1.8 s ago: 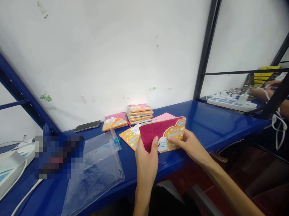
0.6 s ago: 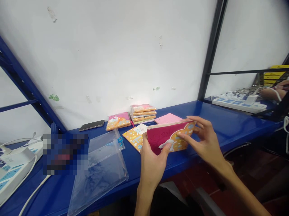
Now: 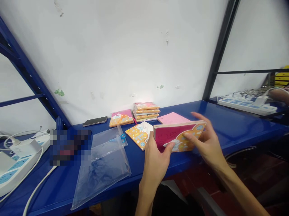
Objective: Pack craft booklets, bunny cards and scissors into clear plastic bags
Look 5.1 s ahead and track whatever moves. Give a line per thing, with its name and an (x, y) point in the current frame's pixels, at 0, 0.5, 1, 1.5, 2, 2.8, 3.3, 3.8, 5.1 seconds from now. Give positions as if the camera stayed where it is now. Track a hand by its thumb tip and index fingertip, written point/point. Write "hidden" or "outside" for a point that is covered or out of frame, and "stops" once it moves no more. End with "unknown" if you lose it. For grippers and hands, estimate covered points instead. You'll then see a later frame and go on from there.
magenta craft booklet with bunny cover: (179, 137) (145, 117) (46, 124) (86, 126) (94, 137) (98, 134) (99, 129) (84, 129) (109, 141)
clear plastic bag: (102, 174) (102, 174) (102, 174) (107, 155) (126, 186) (129, 173) (127, 163) (129, 165) (130, 176)
left hand: (172, 142)/(161, 130) (137, 126)/(124, 117) (71, 125)/(39, 113) (85, 130)/(69, 120) (86, 138)/(80, 145) (88, 138)/(83, 142) (85, 136)/(80, 136) (80, 135)/(71, 132) (102, 150)/(95, 140)
right hand: (184, 132)/(191, 116) (183, 102)/(168, 109) (127, 163)/(140, 165) (138, 132)/(141, 141) (154, 135)/(161, 144) (152, 132)/(153, 139) (148, 133)/(161, 128) (143, 134)/(138, 127) (142, 134)/(139, 125)

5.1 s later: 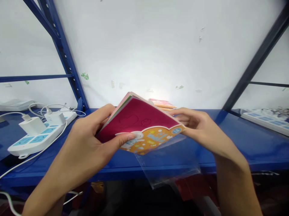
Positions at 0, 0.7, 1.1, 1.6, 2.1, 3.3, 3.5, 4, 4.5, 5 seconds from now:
magenta craft booklet with bunny cover: (140, 125) (142, 131) (145, 133) (162, 86) (155, 138) (125, 135) (135, 135) stops
clear plastic bag: (167, 159) (172, 157) (171, 158) (161, 137) (155, 138) (125, 135) (135, 135) stops
small blue scissors: hidden hidden hidden hidden hidden hidden (146, 104) (156, 112) (147, 114) (145, 115)
left hand: (133, 131)/(128, 121) (136, 134)/(135, 120) (140, 134)/(137, 116) (148, 121)/(139, 99) (138, 112)/(138, 109) (124, 119)/(118, 114) (133, 119)/(128, 116) (138, 125)/(133, 117) (138, 127)/(133, 116) (138, 127)/(133, 116)
right hand: (170, 126)/(164, 118) (173, 125)/(164, 115) (165, 142)/(158, 140) (179, 110)/(173, 112) (163, 121)/(157, 115) (141, 121)/(141, 121) (148, 106)/(149, 103) (155, 108)/(153, 109) (147, 113)/(146, 111) (144, 114)/(144, 112)

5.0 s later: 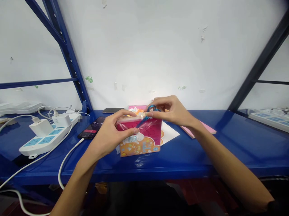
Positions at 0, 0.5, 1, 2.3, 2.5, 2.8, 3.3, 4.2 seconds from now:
small blue scissors: (147, 116) (144, 116) (146, 115) (143, 143) stops
left hand: (141, 129)/(136, 118) (142, 129)/(136, 117) (141, 125)/(136, 117) (134, 122)/(132, 118) (134, 122)/(132, 119) (133, 122)/(130, 118) (133, 120)/(131, 118) (133, 125)/(132, 119)
right hand: (146, 116)/(146, 114) (144, 117)/(143, 111) (145, 110)/(145, 106) (151, 121)/(154, 116) (153, 119)/(155, 116) (155, 116)/(155, 114) (154, 126)/(155, 118) (155, 125)/(165, 122)

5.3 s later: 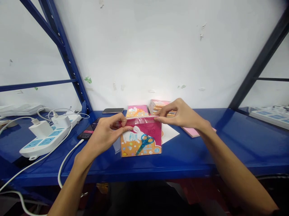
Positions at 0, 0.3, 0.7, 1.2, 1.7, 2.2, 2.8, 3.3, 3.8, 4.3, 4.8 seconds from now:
magenta craft booklet with bunny cover: (141, 137) (141, 137) (142, 139) (142, 138) (141, 138) (141, 138) (153, 104) (165, 102) (166, 102) (166, 101) (146, 98)
clear plastic bag: (141, 136) (141, 137) (142, 139) (142, 138) (141, 138) (141, 138) (153, 104) (165, 102) (166, 102) (166, 101) (146, 98)
small blue scissors: (144, 143) (144, 144) (144, 147) (145, 146) (144, 145) (144, 145) (154, 111) (163, 105) (167, 102) (167, 101) (147, 97)
left hand: (134, 126)/(122, 129) (133, 127)/(121, 133) (132, 124)/(117, 136) (132, 127)/(120, 138) (131, 127)/(132, 118) (120, 129)/(134, 120) (113, 124)/(117, 112) (116, 125)/(119, 125) (121, 129)/(123, 127) (121, 129)/(124, 128) (117, 129)/(123, 128)
right hand: (156, 120)/(160, 123) (160, 124)/(168, 118) (160, 129)/(170, 119) (155, 129)/(166, 121) (156, 126)/(167, 121) (161, 126)/(165, 121) (164, 104)/(161, 102) (172, 97)/(173, 103) (174, 97)/(170, 102) (172, 100)/(173, 97) (153, 93)/(153, 91)

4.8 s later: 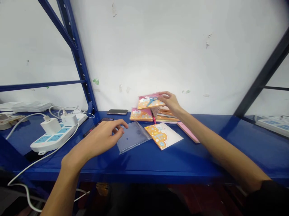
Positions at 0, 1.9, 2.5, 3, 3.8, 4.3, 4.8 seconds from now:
magenta craft booklet with bunny cover: (151, 101) (142, 111) stops
clear plastic bag: (151, 101) (142, 111) stops
small blue scissors: (153, 100) (143, 112) stops
pink craft booklet with bat drawing: (188, 132) (224, 157) (265, 176) (188, 143) (194, 141) hidden (206, 148)
right hand: (158, 97)/(158, 95) (198, 139)/(195, 139) (207, 148)/(190, 139) (187, 130)/(178, 122) (188, 136)/(186, 129) (200, 154)/(194, 144) (198, 141)/(194, 135)

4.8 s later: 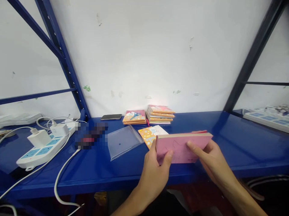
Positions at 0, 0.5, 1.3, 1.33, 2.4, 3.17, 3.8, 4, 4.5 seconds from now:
pink craft booklet with bat drawing: (183, 149) (188, 149) (115, 109) (112, 108) (133, 119) (159, 141) (158, 138) (160, 140) (165, 139)
white and orange bunny card: (151, 134) (151, 134) (151, 134) (151, 139) (168, 144) hidden (183, 160) (192, 163) (179, 148)
left hand: (170, 149)/(166, 138) (174, 156)/(169, 143) (115, 116)/(107, 105) (113, 115)/(105, 104) (127, 122)/(124, 110) (152, 139)/(151, 128) (154, 137)/(151, 129) (154, 138)/(152, 130) (160, 140)/(157, 129)
right hand: (186, 140)/(185, 134) (185, 143)/(183, 140) (160, 136)/(166, 143) (159, 136)/(166, 143) (190, 129)/(194, 131) (203, 151)/(212, 149) (197, 149)/(202, 148) (205, 149)/(213, 149) (194, 127)/(187, 115)

